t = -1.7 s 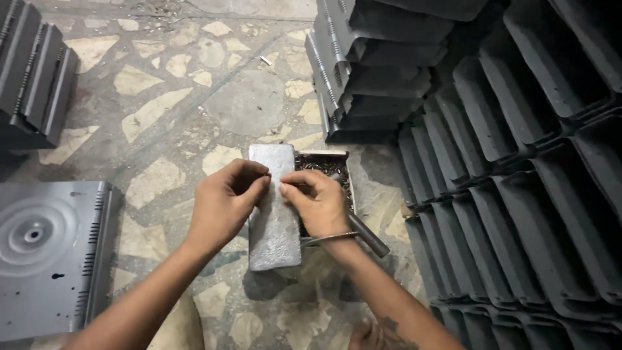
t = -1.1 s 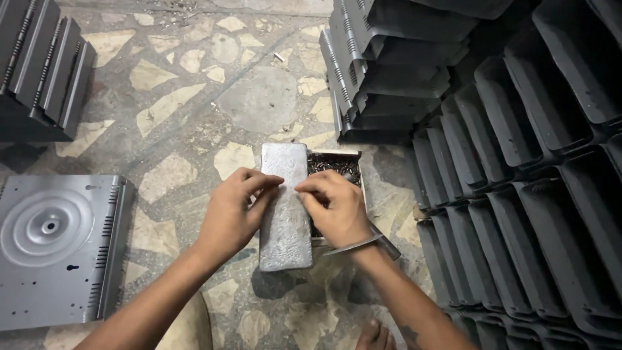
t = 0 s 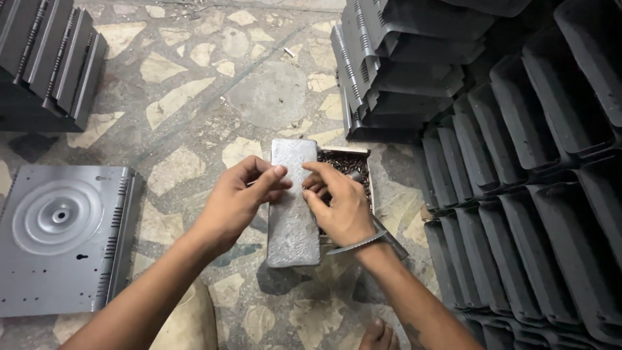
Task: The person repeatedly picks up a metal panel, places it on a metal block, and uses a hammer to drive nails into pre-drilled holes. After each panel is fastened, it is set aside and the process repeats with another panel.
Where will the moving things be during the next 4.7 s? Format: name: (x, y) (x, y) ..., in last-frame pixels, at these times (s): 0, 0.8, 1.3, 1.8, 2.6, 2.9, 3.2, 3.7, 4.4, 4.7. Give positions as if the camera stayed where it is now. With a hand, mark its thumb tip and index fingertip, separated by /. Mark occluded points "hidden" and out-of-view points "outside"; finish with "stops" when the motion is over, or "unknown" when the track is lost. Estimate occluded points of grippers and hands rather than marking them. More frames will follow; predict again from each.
gray metal panel: hidden hidden hidden hidden outside outside outside (307, 119) (311, 151) (311, 152)
left hand: (280, 172)/(282, 179) (291, 200)/(286, 189) (285, 199)/(285, 190) (281, 204)/(268, 154) (272, 183)/(260, 153) (267, 181)/(259, 153) (276, 167)/(281, 154) (256, 136)/(273, 141) (280, 164)/(278, 164) (280, 165)/(278, 167)
right hand: (307, 193)/(306, 166) (310, 193)/(308, 166) (310, 197)/(308, 169) outside outside outside (542, 68)/(523, 52) (359, 172)/(340, 158) (347, 202)/(336, 185) (346, 203)/(335, 186)

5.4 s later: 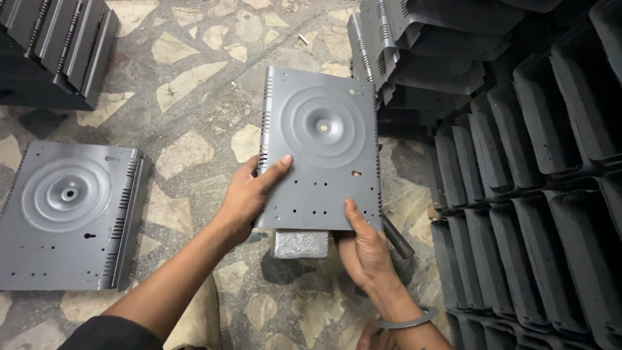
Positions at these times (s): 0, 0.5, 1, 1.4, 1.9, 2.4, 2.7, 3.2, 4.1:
hammer: (392, 233) (392, 233) (408, 195) (420, 166) (387, 188) (362, 230) (545, 246) (494, 170) (395, 216)
left hand: (287, 160)/(286, 161) (286, 160)/(286, 162) (286, 161)/(286, 162) (285, 160)/(287, 164) (285, 158)/(288, 165) (289, 160)/(291, 165) (289, 159)/(290, 163) (288, 158)/(290, 163) (273, 148)/(283, 170)
right hand: (351, 203)/(343, 185) (354, 208)/(345, 194) (386, 211)/(385, 196) (402, 168)/(405, 175) (371, 241)/(371, 248) (360, 262)/(364, 251) (421, 229)/(433, 237) (395, 234)/(405, 239) (385, 273)/(389, 266)

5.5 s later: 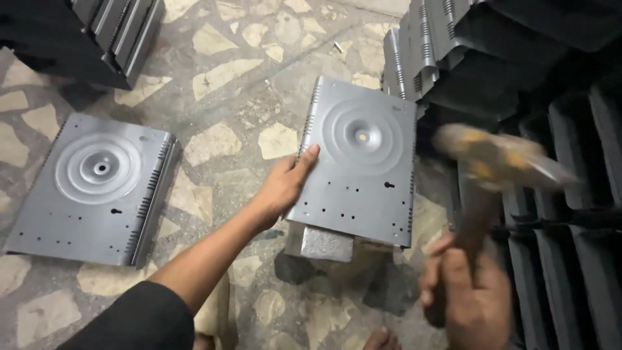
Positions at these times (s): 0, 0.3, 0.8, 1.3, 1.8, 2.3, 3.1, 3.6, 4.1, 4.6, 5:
gray metal panel: (357, 160) (341, 165) (341, 169) (310, 127) (314, 103) (312, 103) (316, 124) (330, 114) (327, 113) stops
hammer: (481, 204) (428, 214) (413, 244) (405, 219) (405, 219) (405, 219) (405, 219) (405, 219) (405, 219) (397, 215) (410, 208)
small dark nail: hidden hidden hidden hidden (373, 194) (363, 184) hidden hidden hidden hidden hidden
left hand: (312, 144)/(318, 169) (312, 176)/(300, 170) (301, 159)/(298, 175) (285, 144)/(270, 158) (289, 114)/(279, 131) (287, 115)/(277, 134) (287, 128)/(282, 149) (296, 127)/(286, 121) (294, 126)/(282, 119) (294, 128)/(282, 127) (293, 127)/(283, 129)
right hand: (453, 239)/(437, 243) (416, 219)/(426, 217) (370, 213)/(367, 207) (361, 217)/(361, 207) (385, 202)/(377, 194) (368, 190)/(367, 184) (399, 164)/(381, 160) (376, 186)/(364, 176) (371, 186)/(361, 176) (375, 204)/(388, 185) (401, 188)/(397, 202)

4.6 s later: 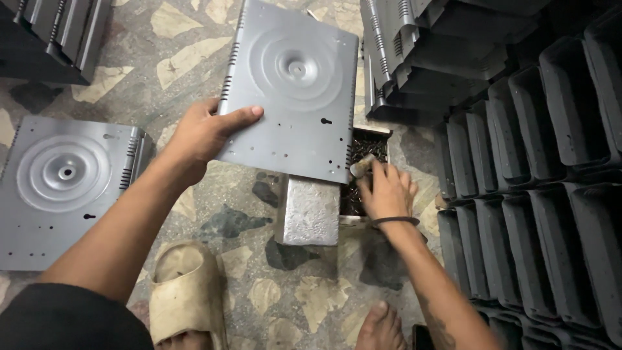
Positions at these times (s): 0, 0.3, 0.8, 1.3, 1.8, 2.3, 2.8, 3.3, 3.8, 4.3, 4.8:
gray metal panel: (290, 93) (286, 93) (280, 93) (282, 90) (281, 93) (277, 58) outside (23, 200) (34, 196) (36, 203) (36, 203)
hammer: (384, 194) (396, 186) (405, 180) (386, 202) (410, 182) (382, 199) (366, 200) (376, 207) stops
left hand: (257, 112)/(248, 112) (255, 111)/(249, 114) (253, 109)/(244, 112) (254, 108)/(245, 109) (252, 111)/(244, 112) (209, 107)/(214, 112) (105, 201)/(84, 179) (115, 222)/(98, 207) (122, 220)/(106, 214) (127, 204)/(77, 183) (333, 205)/(330, 169)
right hand: (361, 185)/(373, 164) (386, 166)/(383, 181) (399, 222)/(406, 234) (378, 239)/(388, 236) (393, 232)/(400, 232) (385, 222)/(399, 213) (371, 215)/(365, 204) (355, 208)/(353, 194) (346, 197)/(341, 193) (343, 208)/(341, 193) (362, 176)/(356, 168)

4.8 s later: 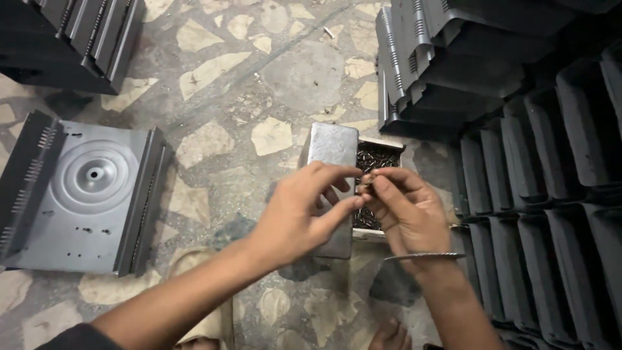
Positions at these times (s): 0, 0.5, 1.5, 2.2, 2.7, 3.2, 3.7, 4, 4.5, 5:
gray metal panel: hidden hidden hidden hidden hidden hidden outside outside outside (364, 140)
small dark nail: hidden (367, 189) (333, 186) (331, 184) (329, 186) (329, 183) (328, 182) (327, 181) (327, 181) hidden
small dark nail: hidden (374, 189) (350, 187) (354, 188) (351, 190) (353, 185) (351, 184) (351, 184) (351, 184) hidden
left hand: (358, 205)/(356, 172) (360, 191)/(358, 184) (327, 186)/(325, 178) (326, 190)/(327, 175) (324, 191)/(326, 182) (320, 190)/(322, 179) (330, 175)/(317, 142) (320, 159)/(314, 136) (294, 118)/(290, 92) (325, 153)/(325, 153)
right hand: (385, 181)/(379, 174) (383, 193)/(381, 184) (349, 191)/(350, 181) (352, 191)/(356, 182) (352, 197)/(351, 185) (350, 194)/(360, 156) outside outside outside (403, 204)/(392, 182)

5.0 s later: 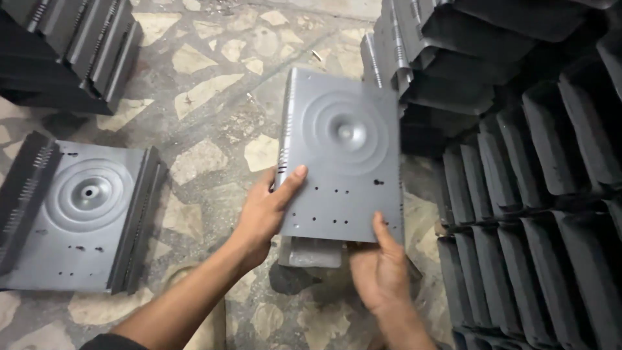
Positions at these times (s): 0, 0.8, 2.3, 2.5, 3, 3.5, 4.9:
hammer: (412, 265) (412, 265) hidden hidden (464, 174) (479, 175) hidden
left hand: (303, 171)/(305, 170) (303, 177)/(299, 178) (301, 180)/(302, 184) (301, 181)/(301, 185) (298, 176)/(301, 187) (297, 173)/(302, 188) (298, 171)/(301, 182)
right hand: (379, 216)/(369, 196) (371, 222)/(357, 205) (382, 264)/(377, 249) (396, 234)/(398, 216) (464, 169)/(449, 167) (413, 302)/(417, 309) (388, 278)/(398, 279)

